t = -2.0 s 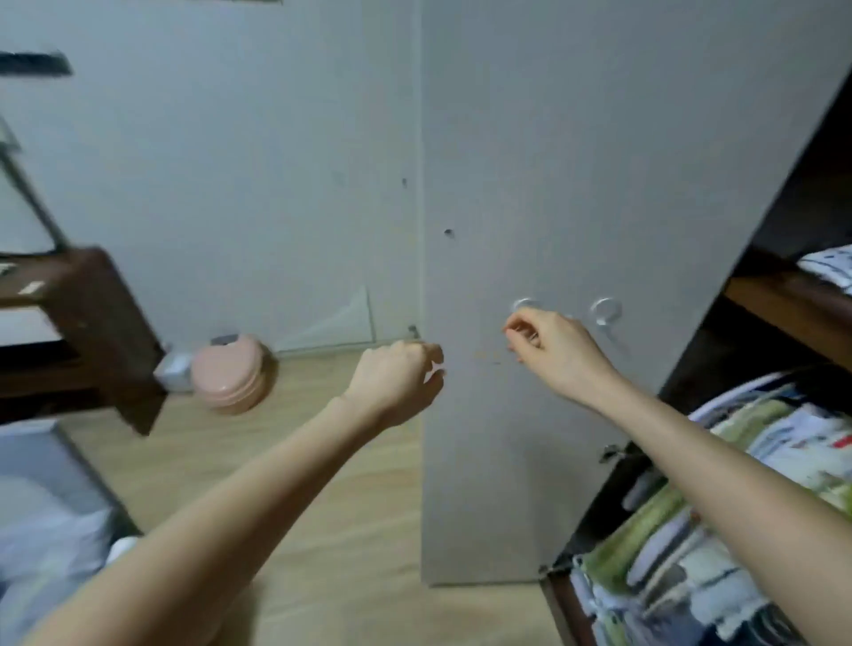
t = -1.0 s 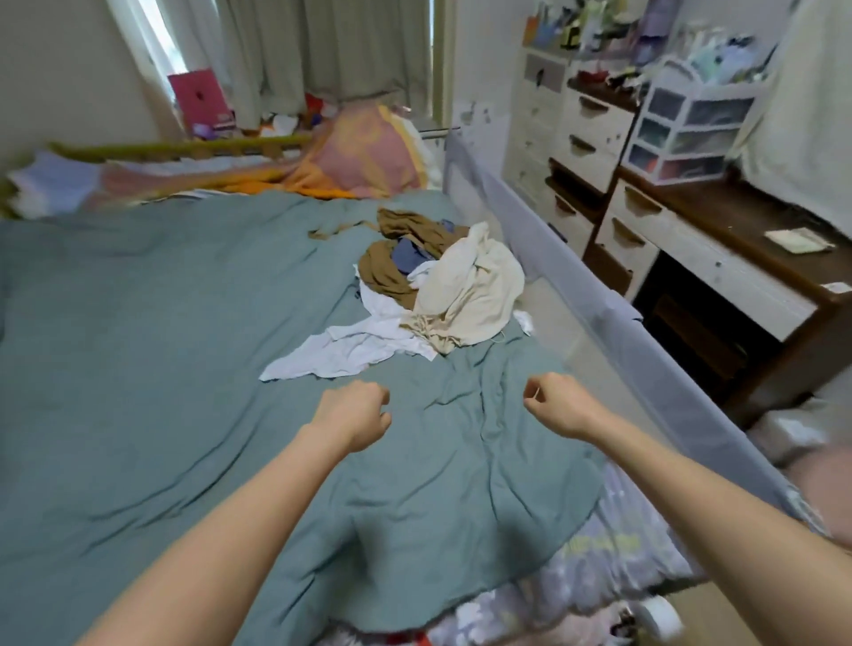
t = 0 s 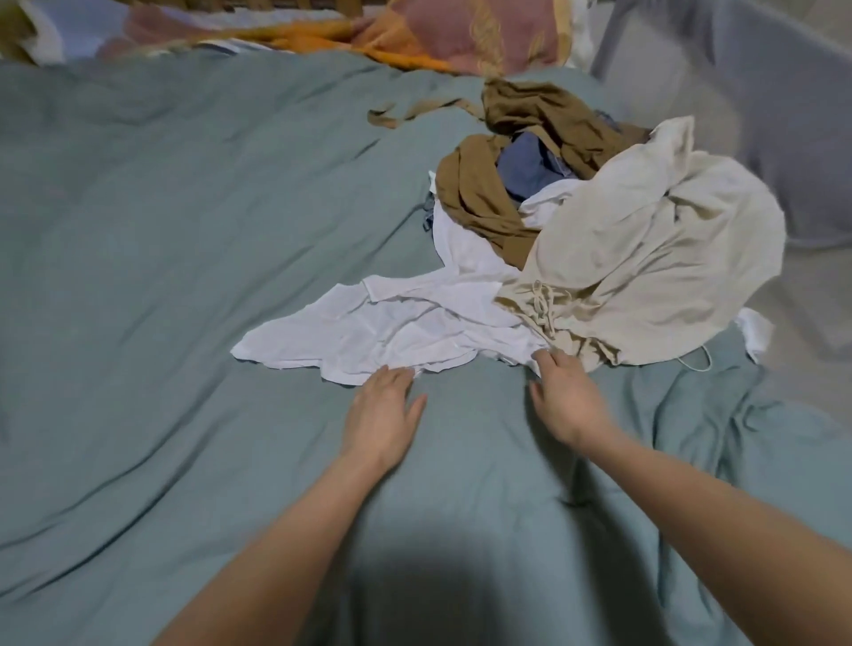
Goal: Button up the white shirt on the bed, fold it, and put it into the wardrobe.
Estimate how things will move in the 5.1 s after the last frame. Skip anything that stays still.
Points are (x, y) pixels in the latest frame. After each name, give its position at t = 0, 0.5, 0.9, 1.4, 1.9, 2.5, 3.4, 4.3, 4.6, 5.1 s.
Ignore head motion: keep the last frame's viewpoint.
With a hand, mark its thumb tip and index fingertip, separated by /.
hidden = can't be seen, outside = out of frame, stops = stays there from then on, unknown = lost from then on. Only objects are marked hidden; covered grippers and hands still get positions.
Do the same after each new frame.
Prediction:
white button-up shirt: (419, 320) (431, 319) (436, 362) hidden hidden hidden hidden hidden hidden hidden
left hand: (419, 392)/(409, 368) (425, 367)/(420, 388) (373, 394)/(369, 436) unknown
right hand: (532, 377)/(536, 358) (553, 364)/(556, 371) (650, 351)/(670, 373) unknown

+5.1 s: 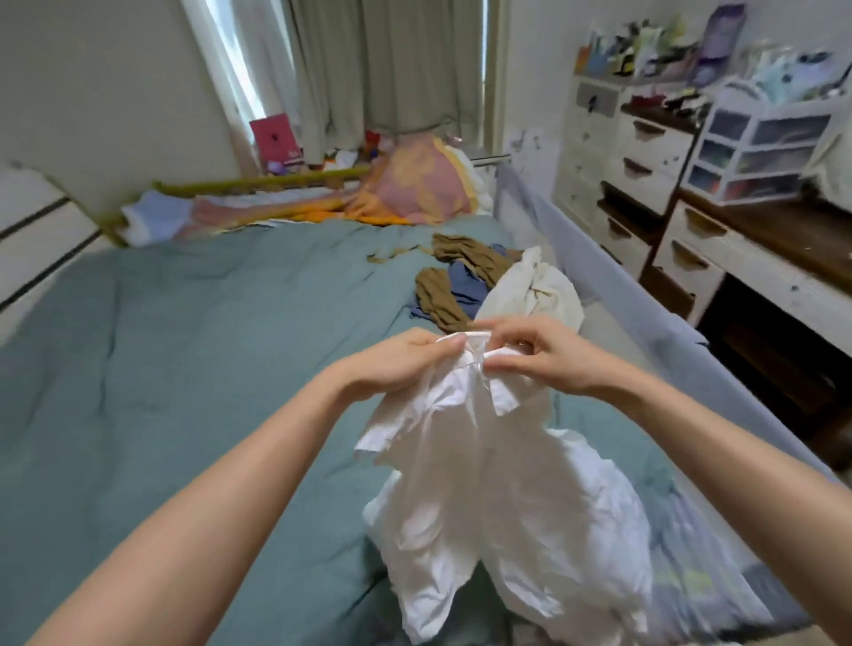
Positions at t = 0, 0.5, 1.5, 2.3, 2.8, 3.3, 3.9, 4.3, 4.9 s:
white button-up shirt: (493, 486) (426, 517) (431, 529) (420, 554) (400, 518) (359, 369) (371, 490) (366, 493) (368, 506)
left hand: (468, 333)/(452, 382) (341, 419)/(381, 420) (400, 408)/(424, 388) (392, 411)/(386, 425) (347, 319)/(344, 322) (317, 181)/(319, 192) (329, 336)/(325, 339) (320, 343)/(322, 346) (346, 360)/(343, 359)
right hand: (479, 366)/(489, 373) (427, 375)/(439, 381) (431, 379)/(431, 383) (426, 408)/(425, 412) (404, 334)/(391, 330) (415, 169)/(401, 162) (374, 335)/(380, 333) (372, 348)/(379, 348) (364, 353)/(364, 355)

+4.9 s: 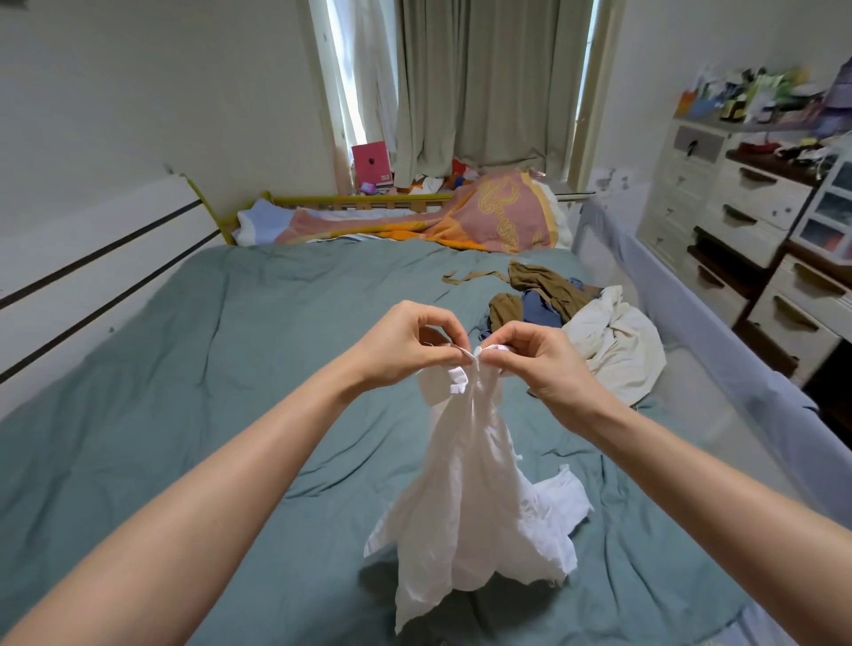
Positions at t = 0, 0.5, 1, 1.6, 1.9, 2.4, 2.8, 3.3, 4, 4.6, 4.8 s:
white button-up shirt: (473, 490) (471, 503) (470, 519) (470, 540) (468, 540) (459, 524) (459, 491) (468, 507) (469, 527) (467, 517) (473, 516)
left hand: (466, 358)/(465, 357) (469, 367)/(473, 367) (473, 395)/(477, 394) (466, 427)/(472, 432) (461, 431)/(464, 434) (450, 408)/(450, 411) (457, 364)/(461, 360) (462, 378)/(467, 379) (467, 393)/(472, 399) (475, 379)/(468, 397) (477, 391)/(476, 402)
right hand: (481, 355)/(481, 357) (479, 370)/(473, 371) (477, 395)/(480, 397) (480, 417)/(481, 420) (470, 418)/(471, 421) (462, 415)/(455, 410) (469, 359)/(468, 358) (471, 381)/(467, 378) (475, 392)/(478, 389) (475, 379)/(477, 386) (478, 383)/(472, 392)

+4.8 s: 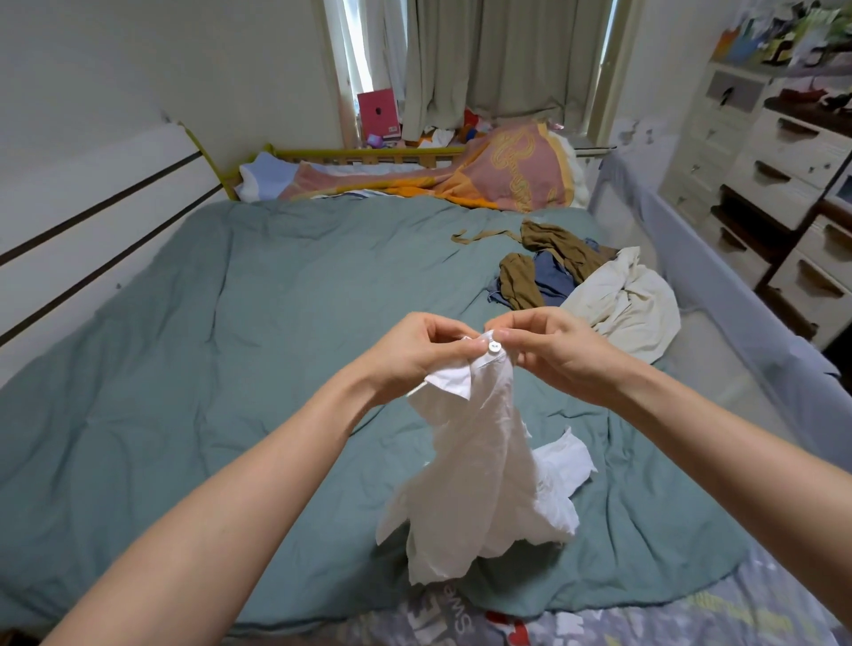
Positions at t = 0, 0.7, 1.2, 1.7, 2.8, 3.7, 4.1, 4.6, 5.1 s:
white button-up shirt: (482, 473) (505, 513) (490, 520) outside outside (488, 590) (535, 445) (523, 421) (499, 440)
left hand: (489, 347)/(488, 359) (471, 442)/(429, 450) (445, 423)/(424, 427) (437, 533)/(394, 554) (429, 465)/(411, 520) (398, 429)/(397, 443) (481, 337)/(484, 346) (479, 352)/(475, 342) (429, 487)/(421, 483)
right hand: (492, 339)/(484, 348) (545, 449)/(552, 446) (553, 414)/(557, 416) (600, 562)/(609, 505) (530, 567)/(552, 556) (668, 468)/(676, 480) (645, 380)/(644, 385) (576, 372)/(579, 368) (444, 473)/(435, 451)

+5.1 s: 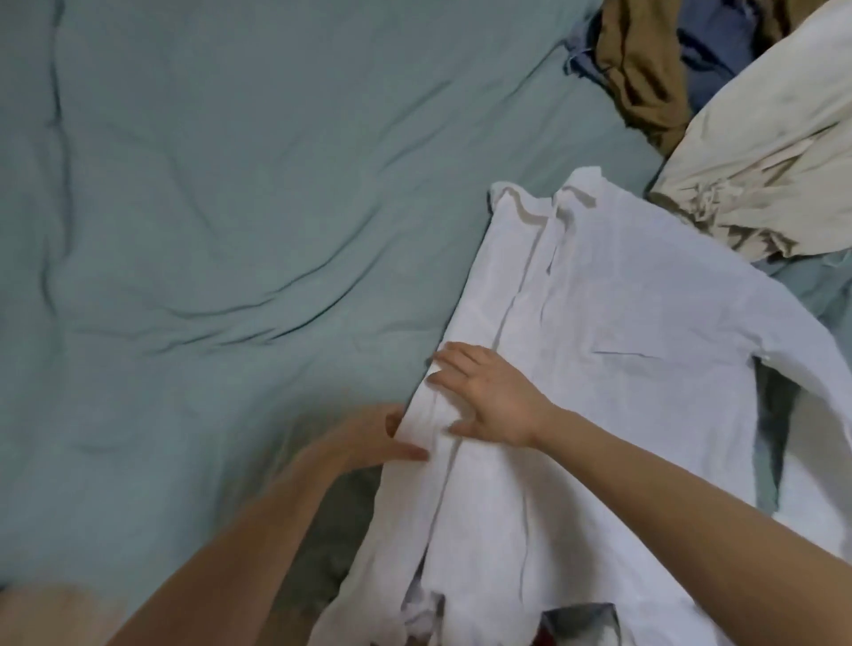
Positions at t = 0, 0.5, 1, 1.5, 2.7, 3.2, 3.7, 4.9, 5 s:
white button-up shirt: (566, 386) (563, 436) (531, 374) (481, 374) (508, 395) (510, 382) (537, 419) (535, 433) (535, 433)
left hand: (428, 457)/(415, 436) (301, 397)/(336, 389) (313, 391)/(326, 378) (289, 313)/(290, 311) (318, 384)/(308, 360) (413, 464)/(417, 457) (485, 519)/(506, 512) (507, 523)/(508, 514) (509, 523)/(507, 512)
right hand: (457, 435)/(444, 389) (486, 410)/(461, 402) (403, 354)/(383, 349) (376, 272)/(375, 277) (379, 377)/(382, 360) (445, 386)/(447, 397) (557, 515)/(559, 510) (556, 531)/(535, 504) (548, 534)/(531, 514)

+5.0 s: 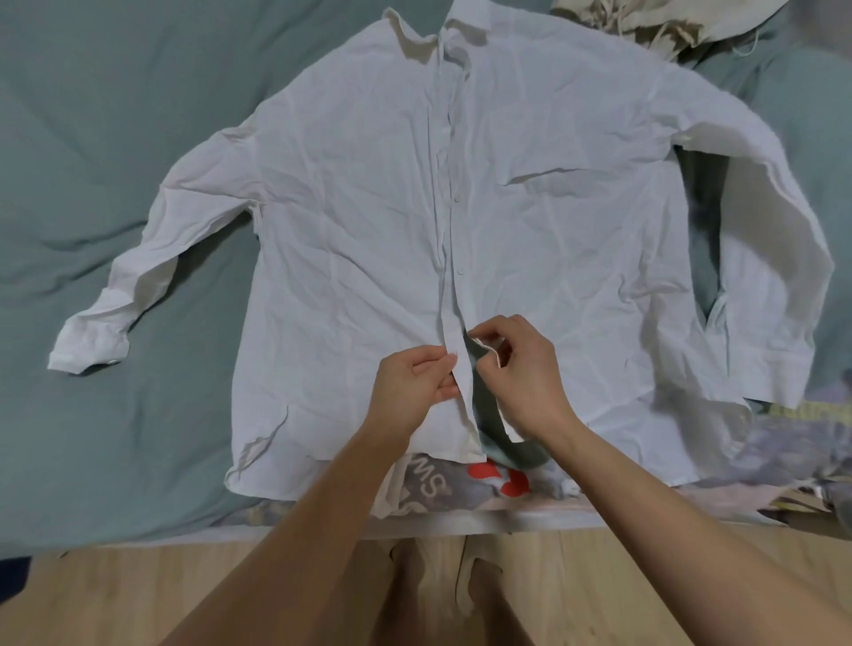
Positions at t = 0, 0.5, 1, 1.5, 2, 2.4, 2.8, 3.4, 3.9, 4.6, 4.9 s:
left hand: (451, 357)/(451, 355) (471, 349)/(468, 346) (448, 345)/(447, 347) (454, 352)/(462, 352) (457, 356)/(459, 351) (467, 352)/(463, 350) (471, 351)/(466, 345) (472, 348)/(477, 345) (476, 335)/(475, 347) (478, 326)/(481, 336) (478, 324)/(477, 331)
right hand: (491, 356)/(470, 338) (482, 342)/(480, 348) (479, 354)/(483, 356) (483, 351)/(471, 354) (483, 355)/(477, 354) (478, 351)/(473, 351) (482, 355)/(482, 360) (485, 352)/(492, 358) (488, 331)/(492, 330) (481, 330)/(478, 331) (483, 328)/(476, 331)

